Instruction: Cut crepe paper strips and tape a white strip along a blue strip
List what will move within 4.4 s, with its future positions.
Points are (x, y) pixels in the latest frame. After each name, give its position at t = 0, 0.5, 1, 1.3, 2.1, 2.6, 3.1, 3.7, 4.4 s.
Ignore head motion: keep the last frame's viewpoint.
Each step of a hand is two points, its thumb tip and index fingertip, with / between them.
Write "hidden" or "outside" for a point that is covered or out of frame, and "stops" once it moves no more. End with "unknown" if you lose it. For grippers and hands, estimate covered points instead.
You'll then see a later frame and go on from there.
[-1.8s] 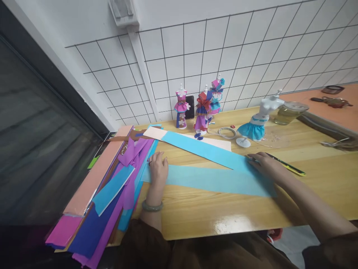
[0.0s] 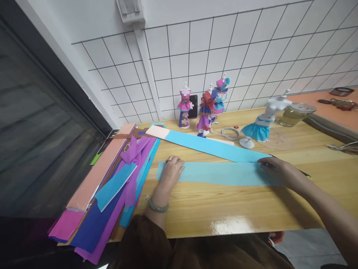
pale blue translucent crepe paper strip: (218, 173) (220, 173) (220, 172) (220, 172) (220, 172) (221, 174) (221, 173) (221, 173) (209, 171)
bright blue crepe paper strip: (215, 148) (215, 148) (215, 148) (215, 148) (215, 148) (215, 148) (215, 147) (215, 145) (196, 147)
left hand: (184, 168)/(187, 164) (189, 172)/(190, 168) (191, 173)/(191, 167) (192, 174)/(191, 169) (192, 174)/(191, 168) (192, 175)/(191, 169) (194, 174)/(192, 167) (193, 171)/(192, 167) (184, 161)/(185, 154)
right hand: (262, 166)/(259, 164) (247, 182)/(241, 172) (252, 181)/(247, 174) stops

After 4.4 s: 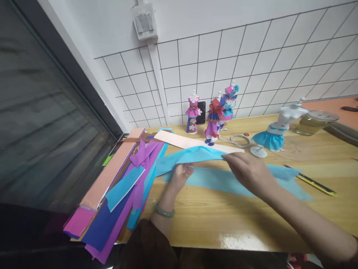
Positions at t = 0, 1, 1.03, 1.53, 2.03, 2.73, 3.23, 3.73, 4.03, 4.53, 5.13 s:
bright blue crepe paper strip: (204, 153) (138, 172) (132, 174) (137, 177) stops
small dark blue paper bow: (209, 142) (209, 142) (209, 142) (209, 142) (209, 142) (209, 141) (200, 162) (199, 161) stops
right hand: (231, 164)/(221, 157) (194, 148)/(187, 144) (189, 147)/(181, 142) (212, 159)/(206, 156) (224, 156)/(226, 158) (212, 143)/(208, 145) (204, 160)/(202, 159) (203, 166)/(200, 165) (203, 166)/(201, 164) stops

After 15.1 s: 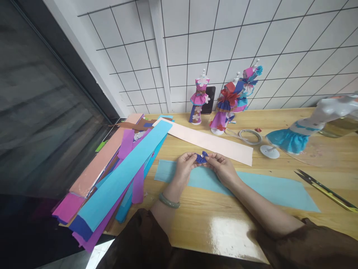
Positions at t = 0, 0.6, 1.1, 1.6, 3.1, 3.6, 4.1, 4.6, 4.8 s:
left hand: (198, 155)/(197, 156) (199, 157)/(198, 157) (199, 156)/(197, 157) (202, 159)/(201, 159) stops

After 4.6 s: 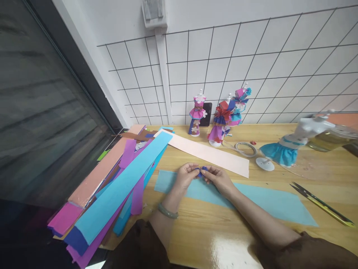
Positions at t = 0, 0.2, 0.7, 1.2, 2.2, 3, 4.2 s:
small dark blue paper bow: (202, 173) (202, 172) (202, 171) (203, 172) (201, 172) (201, 170) (225, 142)
left hand: (202, 170)/(198, 166) (201, 170)/(198, 165) (202, 170)/(198, 165) (202, 171)/(199, 166) (201, 170)/(198, 163) (200, 169)/(197, 163) (210, 146)/(207, 144)
right hand: (203, 172)/(202, 172) (205, 169)/(203, 173) (203, 170)/(201, 170) (202, 172)/(201, 172) (203, 172)/(200, 171) (203, 172)/(200, 170) (230, 146)/(226, 145)

